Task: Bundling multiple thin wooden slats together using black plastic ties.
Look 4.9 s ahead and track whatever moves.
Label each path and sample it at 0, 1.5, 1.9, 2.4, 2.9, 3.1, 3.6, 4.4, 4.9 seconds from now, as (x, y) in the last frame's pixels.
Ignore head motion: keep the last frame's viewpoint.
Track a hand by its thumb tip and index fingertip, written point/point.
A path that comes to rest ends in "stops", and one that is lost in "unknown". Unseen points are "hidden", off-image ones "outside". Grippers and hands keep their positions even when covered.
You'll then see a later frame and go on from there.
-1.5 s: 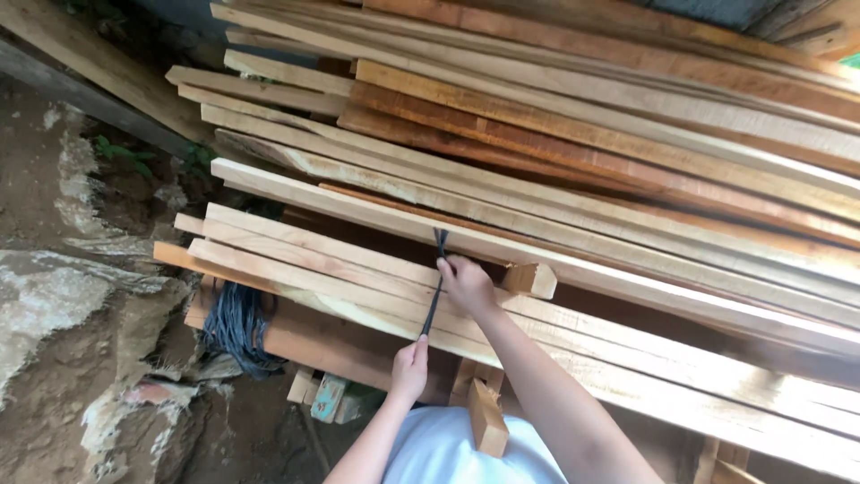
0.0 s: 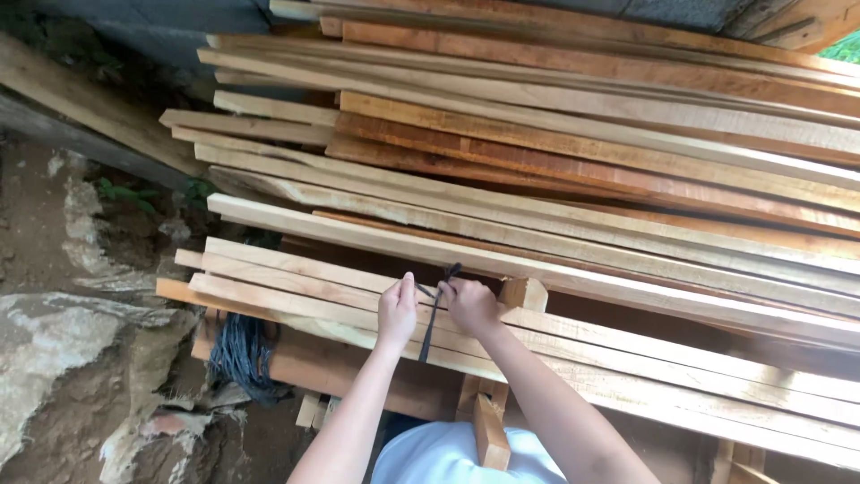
left hand: (410, 276)/(415, 305) (412, 314)/(415, 346) (431, 312)/(425, 328) (436, 313)/(426, 324) (438, 315)/(426, 325) (436, 317)/(426, 326) (438, 312)/(431, 329) (436, 317)/(435, 335) (438, 310)/(442, 328)
right hand: (442, 285)/(449, 292) (438, 282)/(432, 295) (442, 282)/(450, 296) (451, 285)/(447, 297) (453, 299)/(458, 310) (436, 303)/(441, 308) (434, 285)/(435, 290) (439, 309)/(444, 309) (439, 293)/(437, 300)

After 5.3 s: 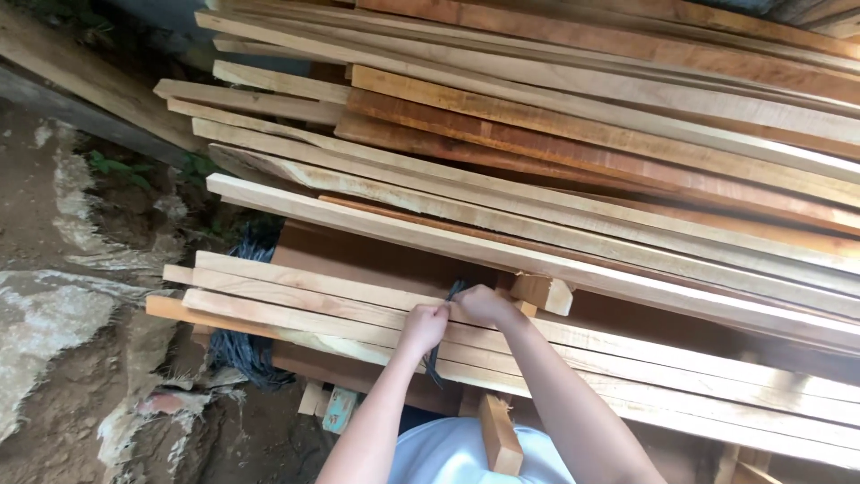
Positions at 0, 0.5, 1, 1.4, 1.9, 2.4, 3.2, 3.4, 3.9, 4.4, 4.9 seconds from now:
left hand: (446, 308)/(451, 326) (448, 310)/(451, 331) (444, 318)/(446, 341) (428, 303)/(425, 318) (424, 253)/(428, 256) (426, 255)/(428, 255) (429, 288)/(431, 261) (426, 286)/(432, 283) (437, 285)/(435, 287) stops
right hand: (470, 304)/(459, 305) (442, 281)/(442, 288) (438, 279)/(435, 289) (438, 275)/(439, 282) (444, 276)/(435, 280) (440, 277)/(442, 278) (439, 277)/(440, 285) (439, 276)/(442, 284) (442, 277)/(444, 282) (441, 290)/(435, 285) (452, 291)/(447, 298)

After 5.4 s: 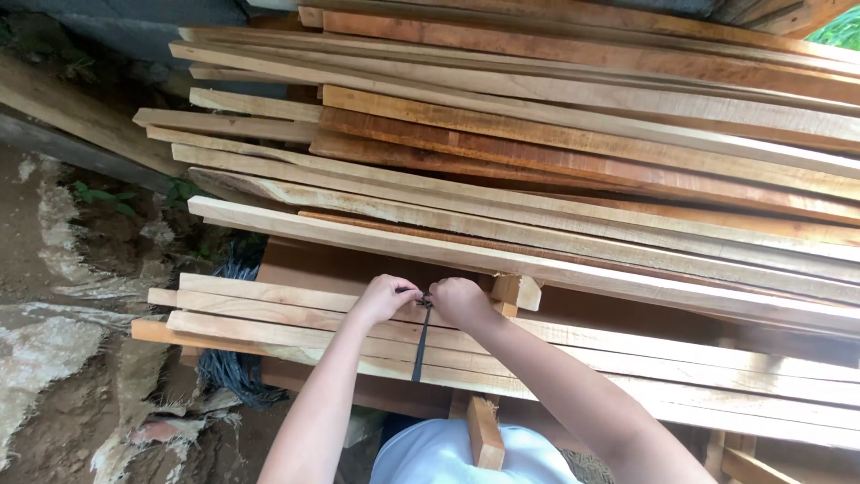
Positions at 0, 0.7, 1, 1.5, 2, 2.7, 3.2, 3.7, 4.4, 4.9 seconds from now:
bundle of pale wooden slats: (571, 367) (571, 367) (571, 367) (571, 367) (569, 364) (557, 367) (558, 353) (560, 353) (576, 330) (586, 317)
left hand: (417, 296)/(420, 295) (412, 288)/(414, 288) (411, 290)/(413, 288) (413, 288)/(413, 289) (368, 356)/(324, 350) (381, 346)/(397, 344) (392, 330)/(375, 356) (420, 327)/(369, 324) (364, 377)/(355, 358) (237, 398)/(242, 377)
right hand: (438, 298)/(443, 300) (443, 322)/(456, 326) (431, 309)/(448, 306) (441, 320)/(454, 319) (492, 377)/(495, 364) (589, 378)/(567, 372) (568, 380)/(534, 406) (420, 348)/(414, 301) (396, 357)/(409, 317) (264, 382)/(270, 361)

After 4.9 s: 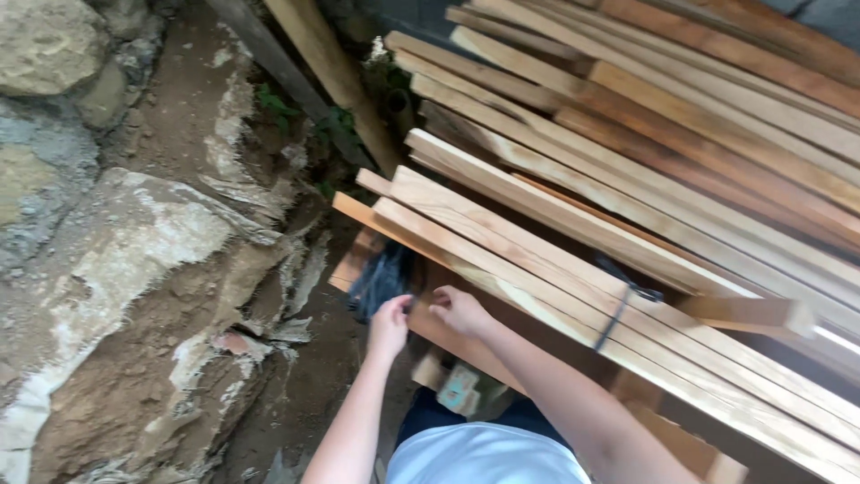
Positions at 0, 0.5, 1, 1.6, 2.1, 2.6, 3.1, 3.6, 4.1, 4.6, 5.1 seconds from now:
bundle of pale wooden slats: (712, 379) (712, 379) (712, 379) (712, 379) (712, 379) (668, 381) (684, 388) (701, 403) (738, 424) (757, 428) (808, 431)
black plastic tie: hidden (414, 298) (486, 332) (718, 410) outside outside outside outside outside outside outside
left hand: (398, 315)/(411, 297) (405, 304)/(410, 295) (425, 322)/(421, 312) (691, 379)/(685, 364) outside outside/(851, 430) outside/(849, 425) outside/(850, 430) outside outside outside
right hand: (433, 310)/(436, 294) (427, 284)/(436, 286) (485, 303)/(482, 309) (731, 370)/(718, 370) outside outside outside outside outside outside outside

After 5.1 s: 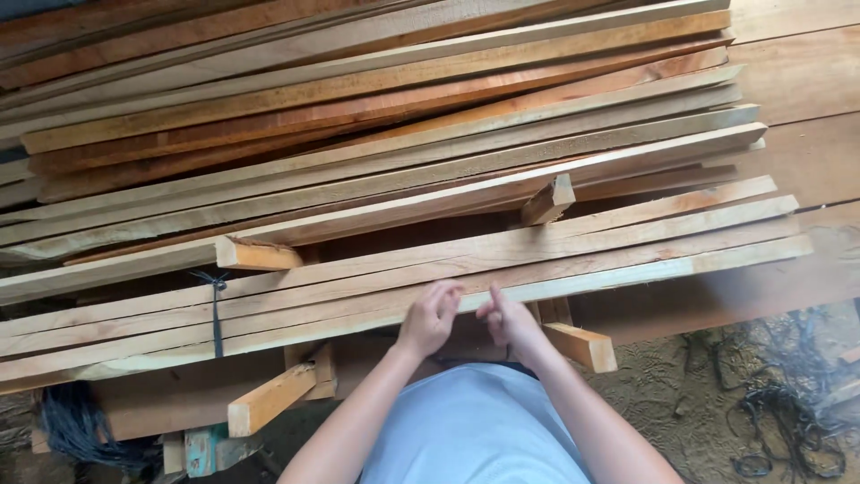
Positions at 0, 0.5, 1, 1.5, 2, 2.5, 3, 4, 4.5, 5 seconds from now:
bundle of pale wooden slats: (390, 288) (390, 288) (390, 288) (401, 293) (410, 307) (383, 300) stops
black plastic tie: (505, 352) (429, 297) (455, 389) (462, 380) (454, 373) (473, 248) (460, 233) (466, 262) (457, 255) (458, 237)
left hand: (458, 299)/(465, 289) (441, 293)/(445, 312) (383, 280)/(381, 274) (460, 242)/(440, 253) (470, 247)/(445, 257) (474, 245)/(472, 246) (460, 238)/(461, 246) (459, 244)/(458, 251) (451, 241)/(463, 249) (444, 228)/(450, 234)
right hand: (498, 284)/(479, 313) (458, 302)/(454, 295) (461, 334)/(463, 340) (483, 313)/(478, 307) (492, 301)/(473, 296) (484, 307)/(467, 305) (482, 324)/(472, 340) (456, 220)/(457, 235) (501, 249)/(487, 234) (464, 252)/(461, 248)

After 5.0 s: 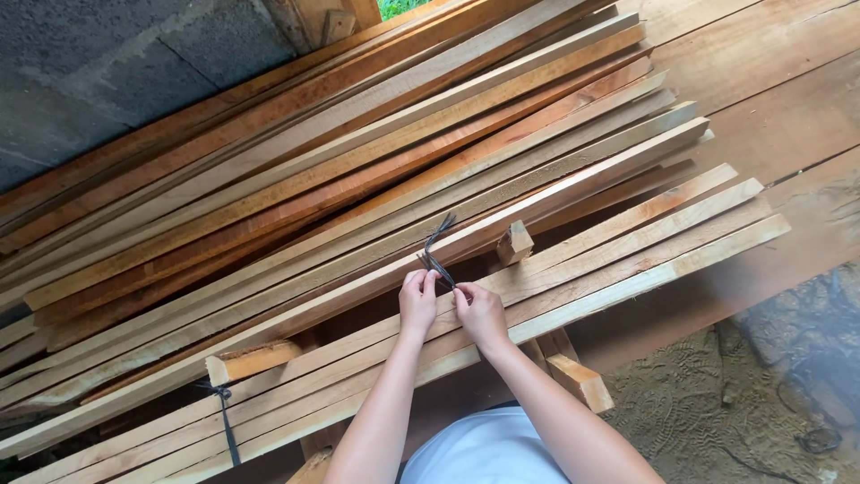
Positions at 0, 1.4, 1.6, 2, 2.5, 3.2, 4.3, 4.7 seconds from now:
left hand: (433, 273)/(440, 277) (446, 275)/(451, 284) (454, 286)/(455, 284) (449, 286)/(452, 283) (448, 283)/(449, 283) (449, 282)/(450, 283) (447, 278)/(450, 281) (440, 270)/(442, 282)
right hand: (455, 294)/(452, 290) (460, 277)/(455, 284) (460, 277)/(458, 282) (459, 291)/(449, 278) (457, 289)/(457, 292) (464, 293)/(453, 289) (456, 285)/(447, 279) (451, 277)/(447, 280)

